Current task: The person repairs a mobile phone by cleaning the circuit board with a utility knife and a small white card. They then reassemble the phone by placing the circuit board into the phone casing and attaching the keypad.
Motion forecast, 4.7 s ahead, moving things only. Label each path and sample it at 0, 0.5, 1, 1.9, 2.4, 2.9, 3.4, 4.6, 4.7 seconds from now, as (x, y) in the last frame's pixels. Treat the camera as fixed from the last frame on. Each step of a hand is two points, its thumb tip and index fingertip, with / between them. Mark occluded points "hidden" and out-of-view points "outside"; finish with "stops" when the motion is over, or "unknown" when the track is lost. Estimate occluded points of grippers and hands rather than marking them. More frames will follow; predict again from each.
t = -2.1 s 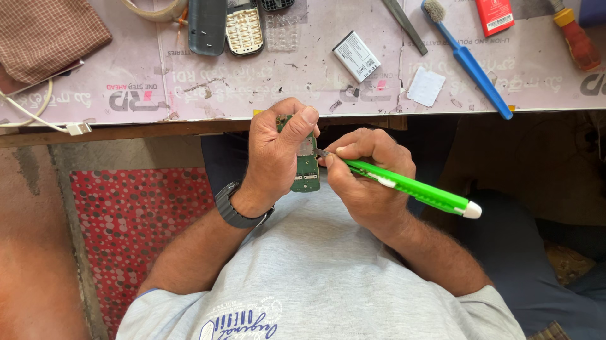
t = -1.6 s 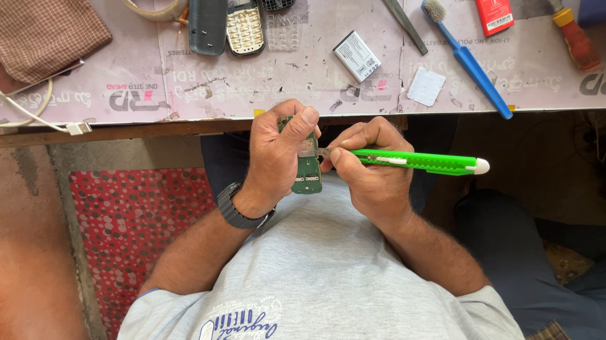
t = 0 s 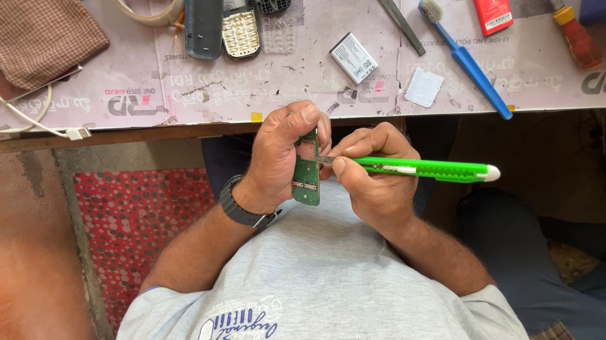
green phone circuit board: (306, 163) (293, 161) (290, 164) (283, 165) (280, 165) (277, 166) (275, 165) (335, 41) (337, 49)
green utility knife: (417, 168) (395, 138) (393, 141) (386, 142) (386, 143) (381, 142) (375, 144) (441, 200) (448, 191)
left hand: (306, 108)/(316, 141) (313, 140)/(302, 143) (321, 147)/(304, 143) (312, 145)/(297, 143) (311, 145)/(296, 142) (310, 145)/(295, 142) (310, 144)/(293, 139) (361, 27)/outside (359, 31)/outside
right hand: (339, 161)/(353, 153) (361, 141)/(362, 141) (356, 143)/(357, 139) (351, 144)/(354, 140) (348, 145)/(353, 142) (349, 146)/(350, 142) (350, 151)/(348, 144) (385, 174)/(397, 155) (402, 172)/(404, 151)

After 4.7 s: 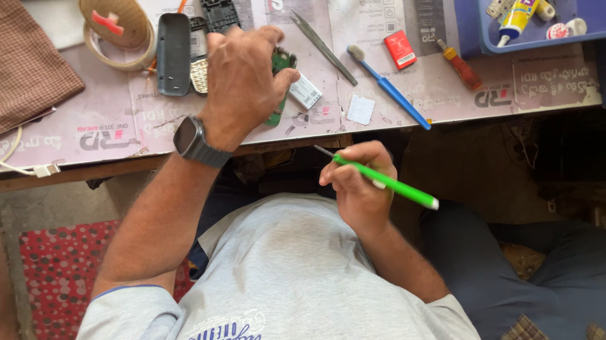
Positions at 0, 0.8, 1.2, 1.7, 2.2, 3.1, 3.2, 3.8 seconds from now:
green phone circuit board: (281, 83) (283, 165) stops
green utility knife: (383, 180) (370, 160) (371, 150) (335, 137) hidden hidden hidden hidden
left hand: (298, 73)/(281, 36) (344, 166)/(345, 147) (347, 143)/(345, 134) (339, 112)/(343, 120) (346, 129)/(339, 135) (302, 143)/(282, 138) (292, 146)/(272, 142) (223, 176)/(196, 169)
right hand: (344, 170)/(345, 155) (357, 166)/(351, 151) (322, 197)/(318, 175) (365, 198)/(371, 193) (375, 193)/(376, 192) unknown

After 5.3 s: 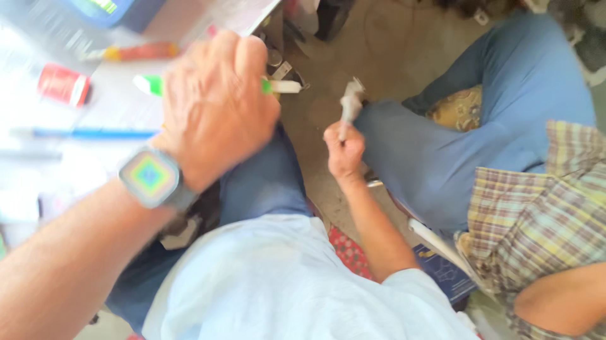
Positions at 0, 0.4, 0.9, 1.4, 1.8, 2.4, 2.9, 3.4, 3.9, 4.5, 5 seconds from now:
green utility knife: (213, 86) (148, 250) (162, 313) (186, 297) (173, 311) (170, 312) (164, 314) (161, 314) (159, 327) (144, 309) (149, 304)
metal pliers: (347, 113) (249, 165) (168, 278) (162, 292) (165, 289) (164, 291) (155, 300) (149, 303) (150, 305) (161, 306) (169, 302)
left hand: (259, 84)/(247, 70) (155, 225)/(164, 223) (148, 290)/(165, 268) (185, 310)/(195, 277) (181, 330)/(168, 286) (179, 330)/(160, 284) (174, 329)/(149, 284) (171, 331)/(147, 284) (145, 317)/(151, 289) (141, 311)/(151, 300) (148, 307)/(157, 297)
right hand: (327, 129)/(329, 130) (271, 193)/(282, 196) (240, 276)/(233, 270) (233, 285)/(224, 273) (233, 284)/(226, 269) (232, 282)/(222, 266) (226, 288)/(212, 272) (219, 290)/(210, 275) (218, 291)/(216, 278) (228, 294)/(225, 282) (235, 295)/(240, 285)

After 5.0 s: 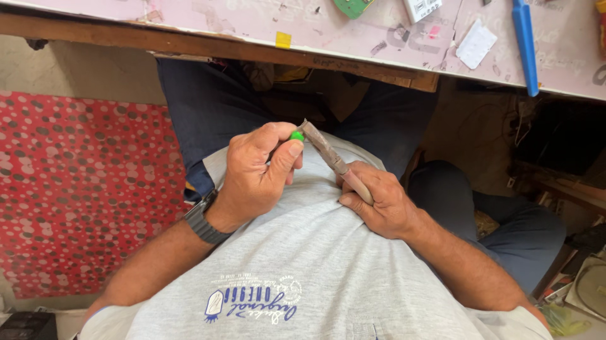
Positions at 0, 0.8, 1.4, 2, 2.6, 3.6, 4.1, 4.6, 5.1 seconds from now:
green utility knife: (295, 140) (302, 139) (308, 153) (315, 148) (363, 138) (426, 124) (397, 102) (585, 61) (504, 79)
metal pliers: (339, 165) (351, 157) outside outside outside outside stops
left hand: (302, 144)/(304, 141) (304, 144)/(307, 142) (315, 121)/(321, 120) (323, 116)/(328, 113) (363, 116)/(380, 105) (417, 104)/(423, 59) (393, 91)/(387, 36) (373, 73)/(367, 16) (385, 74)/(384, 25)
right hand: (336, 201)/(345, 197) (344, 196)/(352, 195) (564, 172)/(590, 166) (562, 161)/(600, 140) (586, 142)/outside (453, 156)/(481, 130) (384, 137)/(388, 107) (570, 82)/(588, 62) (495, 105)/(487, 100)

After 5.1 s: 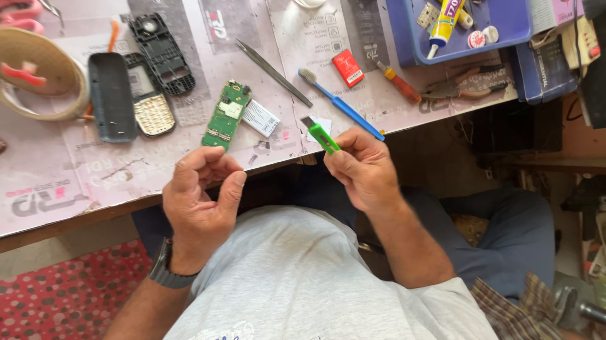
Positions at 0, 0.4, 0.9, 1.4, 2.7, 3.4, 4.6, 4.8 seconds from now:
green phone circuit board: (227, 115) (227, 115) (227, 115) (231, 105) (214, 123) (210, 140) (211, 160) (219, 159)
green utility knife: (325, 140) (321, 131) (380, 70) stops
white keypad membrane card: (321, 127) (321, 127) (321, 127) (321, 127) (321, 127) (321, 127) (312, 155) (298, 155)
left hand: (241, 172)/(219, 150) (240, 177)/(218, 156) (216, 149)/(203, 132) (239, 123)/(206, 96) (197, 128)/(201, 114) (207, 137)/(200, 117) (184, 140)/(232, 133) (200, 140)/(238, 140)
right hand: (337, 154)/(335, 150) (337, 144)/(340, 148) (386, 110)/(390, 99) (314, 149)/(321, 135) (226, 110)/(219, 94) (256, 124)/(253, 106) (320, 150)/(323, 148) (305, 162)/(309, 146)

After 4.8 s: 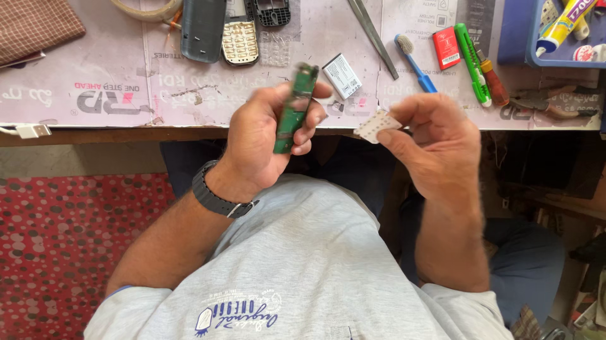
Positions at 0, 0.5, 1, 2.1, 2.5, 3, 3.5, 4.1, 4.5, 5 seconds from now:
green phone circuit board: (294, 109) (312, 113) (308, 110) (297, 122) (310, 126) (315, 128) stops
white keypad membrane card: (377, 126) (341, 137) (340, 146) (322, 151) (313, 150) (313, 152) (315, 149) (314, 150) (316, 148) (320, 148)
left hand: (285, 82)/(321, 94) (301, 116)/(319, 87) (304, 123)/(313, 84) (288, 157)/(300, 89) (294, 161)/(313, 95) (301, 159)/(315, 99) (303, 154)/(314, 98) (302, 154)/(313, 100) (305, 153)/(314, 104) (308, 152)/(317, 105)
right hand: (384, 135)/(397, 118) (353, 142)/(356, 128) (341, 148)/(345, 157) (337, 154)/(342, 139) (326, 152)/(343, 131) (327, 153)/(344, 137) (327, 152)/(344, 136) (325, 152)/(340, 137) (323, 152)/(338, 137) (320, 148)/(340, 139)

